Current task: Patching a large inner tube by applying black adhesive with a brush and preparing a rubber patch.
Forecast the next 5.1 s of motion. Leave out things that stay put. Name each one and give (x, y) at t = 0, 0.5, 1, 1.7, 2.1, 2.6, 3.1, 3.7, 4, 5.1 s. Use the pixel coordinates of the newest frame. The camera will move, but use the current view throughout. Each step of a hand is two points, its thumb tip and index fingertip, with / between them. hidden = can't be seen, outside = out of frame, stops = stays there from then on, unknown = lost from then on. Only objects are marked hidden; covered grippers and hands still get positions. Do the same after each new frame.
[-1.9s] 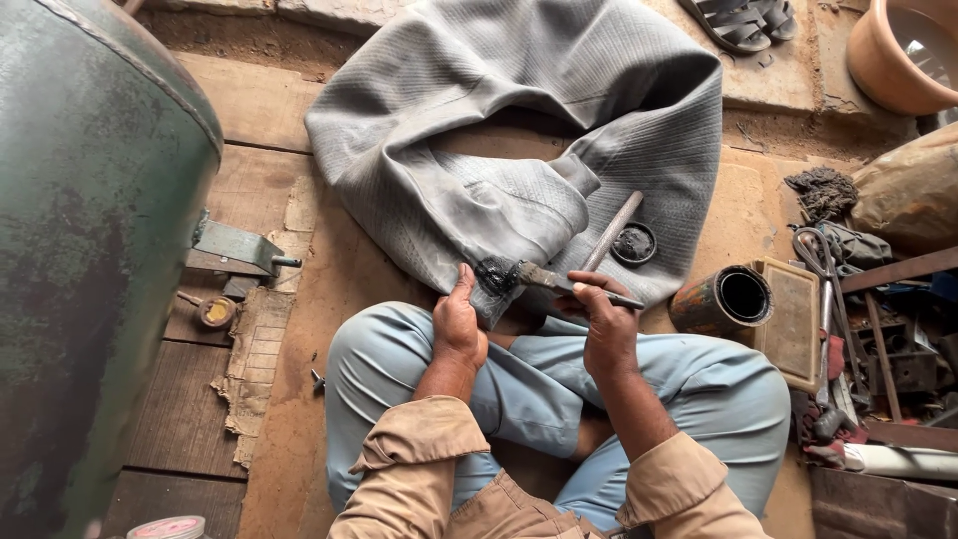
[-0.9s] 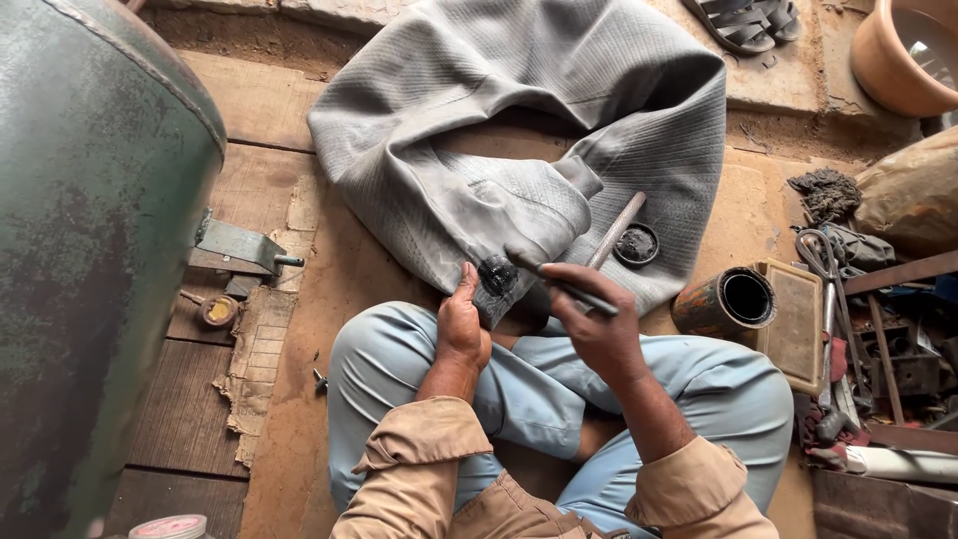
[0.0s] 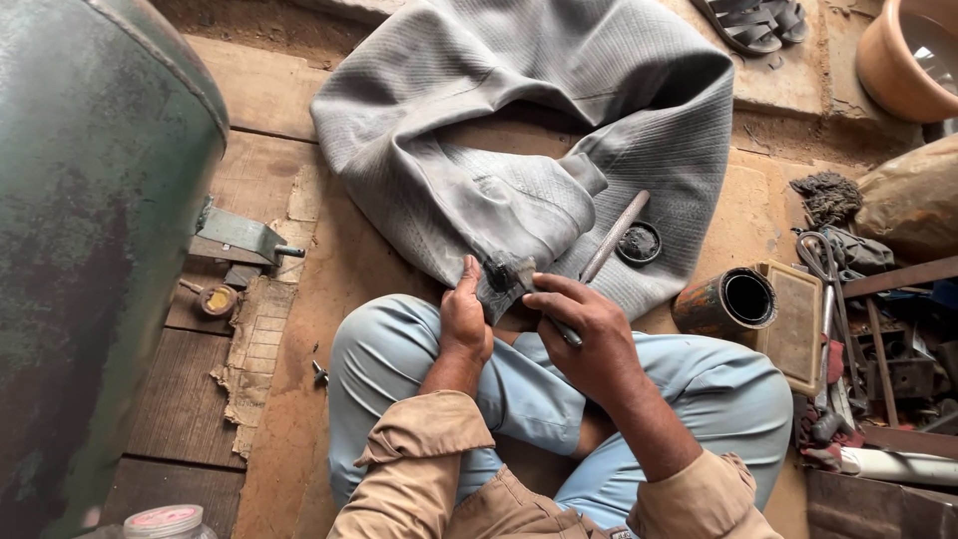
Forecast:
adhesive brush: (542, 299) (537, 305) (536, 309) (613, 255) (604, 253) (637, 260) (626, 281) (539, 302) (538, 311) (894, 372)
left hand: (464, 257)/(495, 259) (465, 258)/(494, 260) (463, 260)/(490, 258) (465, 259)/(490, 255) (468, 257)/(489, 252) (467, 258)/(489, 254) (466, 261)/(492, 259) (467, 259)/(496, 263) (465, 260)/(493, 260) (437, 260)/(452, 250)
right hand: (542, 321)/(528, 299) (537, 323)/(523, 301) (544, 329)/(531, 305) (614, 257)/(615, 249) (594, 255)/(597, 248) (636, 259)/(637, 256) (657, 275)/(641, 285) (532, 310)/(536, 291) (532, 322)/(533, 305) (915, 384)/(902, 379)

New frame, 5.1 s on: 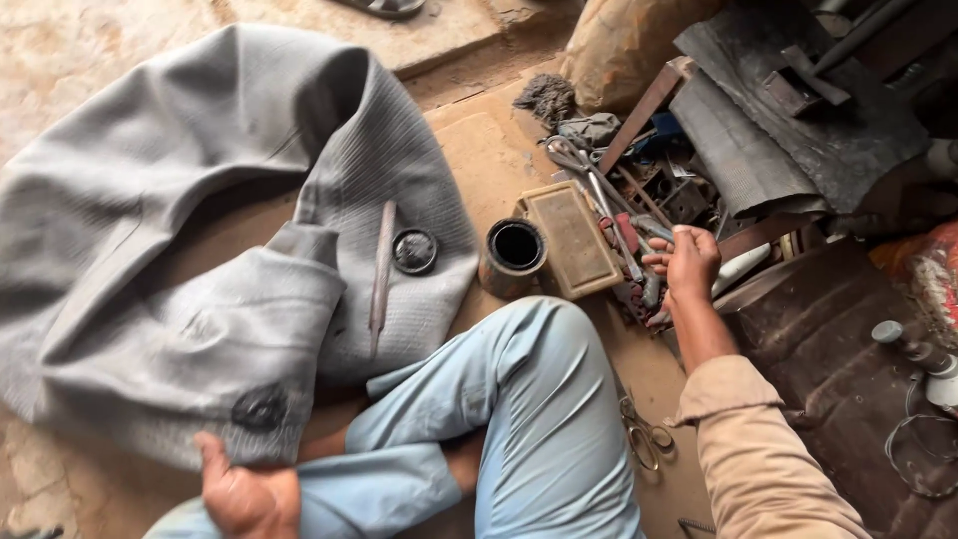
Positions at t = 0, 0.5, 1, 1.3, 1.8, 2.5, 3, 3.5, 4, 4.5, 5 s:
large grey inner tube: (232, 266) (238, 254) (244, 243) (236, 248) (251, 258) (197, 289) (195, 287) (205, 277) (205, 281) (200, 280) (237, 283)
adhesive brush: (656, 232) (653, 149) (611, 163) stops
round can lid: (413, 250) (413, 250) (413, 250) (413, 250) (416, 255) (480, 202) (510, 246) (499, 250) (491, 247) (494, 254) (496, 262)
right hand: (678, 226)/(671, 225) (663, 158)/(664, 153) (617, 174)/(621, 170) (449, 212)/(448, 190) (409, 281)/(405, 219) (474, 207)/(478, 169) (516, 267)/(528, 216) (486, 282)/(484, 213) (471, 276)/(476, 206) (454, 223)/(464, 172) (442, 200)/(456, 140)

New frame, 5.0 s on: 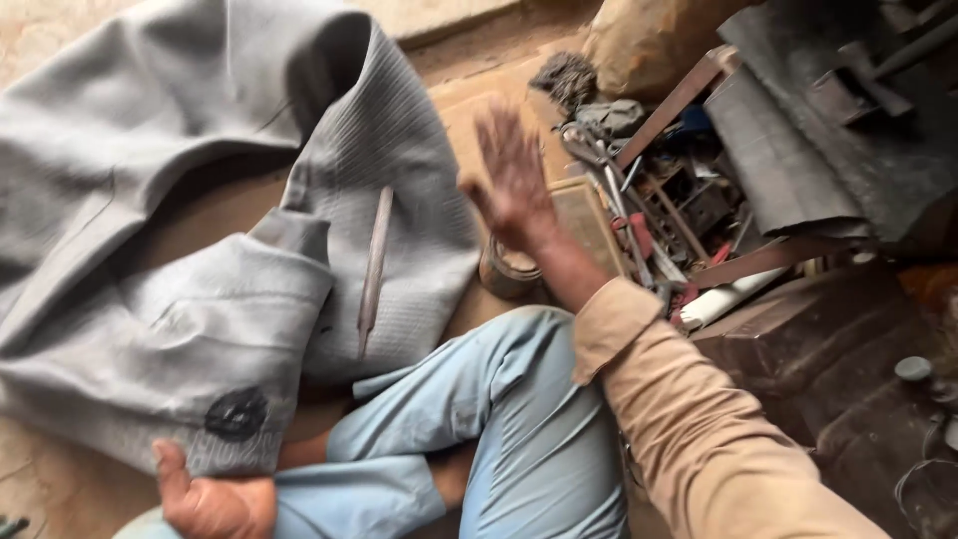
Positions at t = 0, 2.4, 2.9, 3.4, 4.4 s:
large grey inner tube: (232, 252) hidden (249, 221) (242, 227) (198, 263)
round can lid: (516, 260) (727, 109) (730, 110) (730, 110) hidden
adhesive tin can: (510, 271) (705, 135) (712, 135) (712, 135) hidden
beige hinged plastic box: (584, 232) (584, 232) (584, 232) (610, 220) (610, 276)
small pale patch strip: hidden hidden hidden (607, 240) (623, 226)
right hand: (463, 187)/(484, 119) (712, 146)/(750, 132) (568, 264)/(614, 204) (625, 228)/(623, 221) (605, 267)/(601, 258)

